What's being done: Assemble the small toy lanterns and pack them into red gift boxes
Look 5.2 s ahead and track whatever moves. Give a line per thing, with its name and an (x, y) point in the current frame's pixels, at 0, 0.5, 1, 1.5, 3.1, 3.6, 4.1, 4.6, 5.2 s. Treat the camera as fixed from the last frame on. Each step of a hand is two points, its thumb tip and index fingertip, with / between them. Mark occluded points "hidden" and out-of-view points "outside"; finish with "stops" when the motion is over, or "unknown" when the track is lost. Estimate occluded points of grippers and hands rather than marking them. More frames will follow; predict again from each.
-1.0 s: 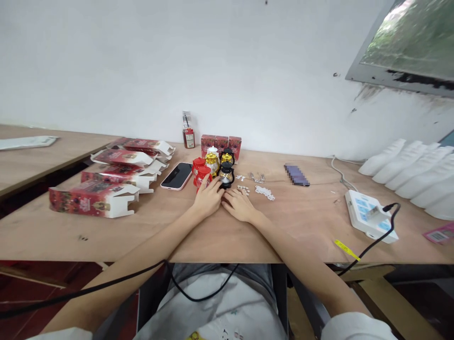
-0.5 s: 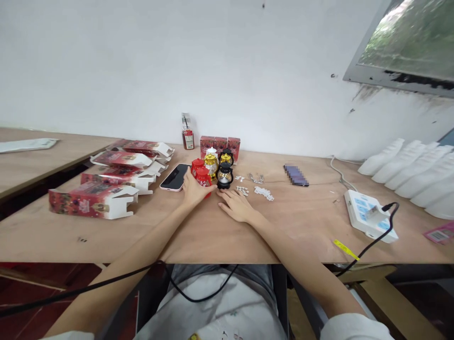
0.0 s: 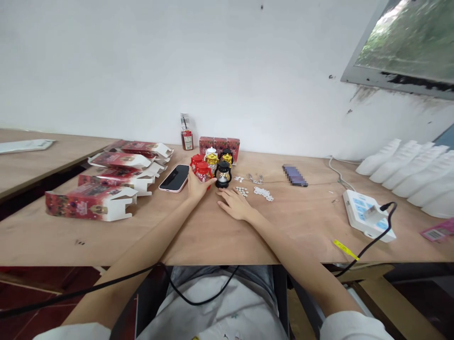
red gift box: (233, 147) (233, 147) (236, 149) (264, 148) (223, 187) (215, 181) (212, 177) (215, 183) (217, 177)
left hand: (216, 180)/(194, 163) (215, 187)/(192, 170) (224, 205)/(224, 193) (226, 198)/(228, 187) (208, 181)/(211, 177) (203, 177)/(205, 177) (199, 174)/(201, 175) (202, 178)/(204, 174) (206, 184)/(204, 166)
right hand: (217, 203)/(215, 194) (242, 162)/(237, 156) (239, 151)/(241, 140) (267, 148)/(278, 144) (249, 184)/(243, 177) unknown

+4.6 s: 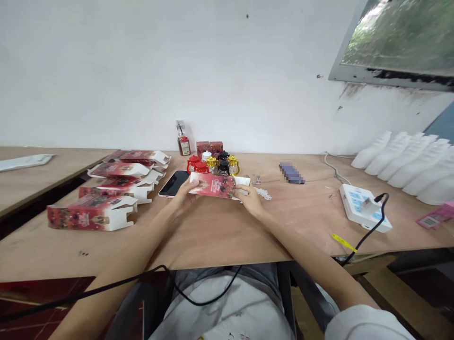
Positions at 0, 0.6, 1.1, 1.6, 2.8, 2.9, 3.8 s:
red gift box: (213, 186) (214, 180) (197, 163) (202, 164) (227, 191) (229, 188) (241, 178)
white toy lantern: hidden (242, 177) (280, 168) (278, 182) stops
left hand: (200, 182)/(201, 179) (204, 188)/(201, 171) (178, 167)/(192, 170) (190, 170)/(205, 173) (213, 189)/(211, 186) (212, 188)/(210, 184) (217, 197)/(213, 183)
right hand: (232, 190)/(232, 190) (246, 180)/(246, 182) (298, 164)/(297, 168) (282, 168)/(284, 167) (221, 206)/(218, 202) unknown

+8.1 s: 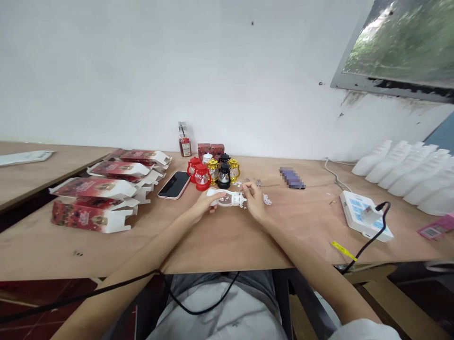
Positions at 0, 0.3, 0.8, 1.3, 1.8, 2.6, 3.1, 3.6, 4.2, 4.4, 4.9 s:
white toy lantern: (226, 198) (224, 197) (218, 187) (209, 183) (214, 182) (218, 194) (220, 197) stops
left hand: (227, 192)/(222, 194) (226, 192)/(222, 193) (213, 180)/(215, 183) (204, 176)/(210, 180) (207, 182)/(209, 180) (225, 198)/(221, 186) (224, 199)/(223, 189) (222, 200)/(224, 193) (220, 201)/(222, 191) (221, 202)/(222, 191) (222, 203)/(225, 193)
right hand: (243, 185)/(242, 189) (242, 188)/(240, 189) (241, 185)/(241, 186) (277, 175)/(277, 177) (257, 181)/(256, 176) (225, 203)/(223, 194) (227, 197)/(228, 199) (228, 198)/(229, 201) (242, 187)/(246, 186) stops

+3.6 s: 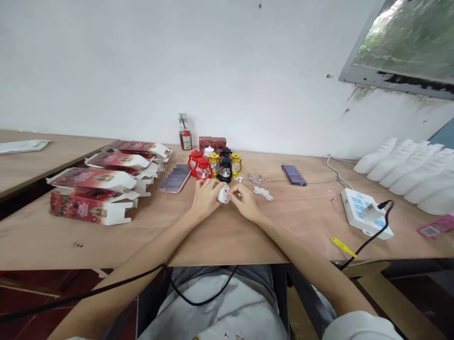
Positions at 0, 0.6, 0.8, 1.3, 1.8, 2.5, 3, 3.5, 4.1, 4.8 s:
right hand: (229, 193)/(230, 195) (243, 182)/(247, 182) (242, 183)/(247, 179) (246, 183)/(244, 180) (241, 178)/(241, 174) (238, 176)/(236, 175) (246, 177)/(242, 176) (241, 182)/(233, 180) (227, 193)/(225, 192) (222, 196)/(225, 191)

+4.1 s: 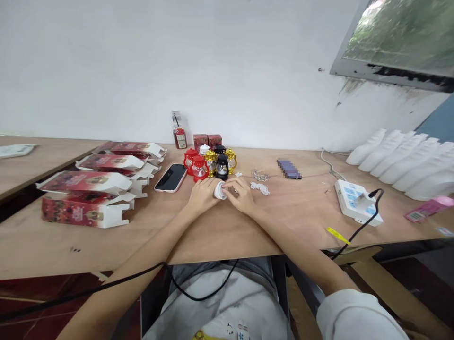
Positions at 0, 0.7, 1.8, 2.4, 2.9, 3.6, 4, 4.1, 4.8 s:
left hand: (224, 194)/(222, 185) (217, 191)/(218, 186) (217, 190)/(216, 182) (223, 195)/(223, 185) (222, 190)/(220, 183) (221, 190)/(220, 184) (222, 190)/(220, 183) (221, 190)/(219, 183) (215, 187)/(217, 180)
right hand: (225, 191)/(223, 190) (220, 193)/(222, 188) (232, 185)/(233, 186) (250, 182)/(250, 182) (223, 190)/(221, 191) (225, 192)/(224, 195) (226, 191)/(225, 193) (225, 192)/(224, 193) (225, 194)/(226, 190)

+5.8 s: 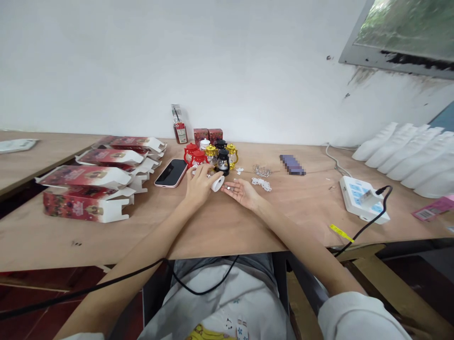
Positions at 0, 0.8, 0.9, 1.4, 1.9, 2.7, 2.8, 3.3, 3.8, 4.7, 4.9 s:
white toy lantern: (214, 181) (214, 179) (215, 179) (214, 179) (214, 179) (215, 180) (215, 180) (190, 173) (188, 178) (203, 181) (204, 181)
silver button batteries: (230, 189) (250, 181) (250, 181) (249, 180) hidden hidden hidden hidden hidden hidden hidden
left hand: (214, 179)/(221, 174) (212, 180)/(217, 172) (212, 180)/(218, 172) (212, 180)/(217, 172) (212, 181)/(217, 172) (212, 181)/(218, 173) (212, 181)/(219, 173) (209, 182)/(218, 176) (216, 181)/(221, 182) (198, 187)/(206, 175) (199, 185)/(207, 177)
right hand: (234, 182)/(231, 180) (255, 172)/(253, 172) (255, 172)/(253, 172) (254, 172)/(251, 170) (249, 171)/(242, 171) (229, 182)/(234, 180) (229, 181)/(234, 180) (230, 180)/(233, 180) (229, 181)/(233, 181) (249, 164)/(243, 168) (250, 164)/(245, 169)

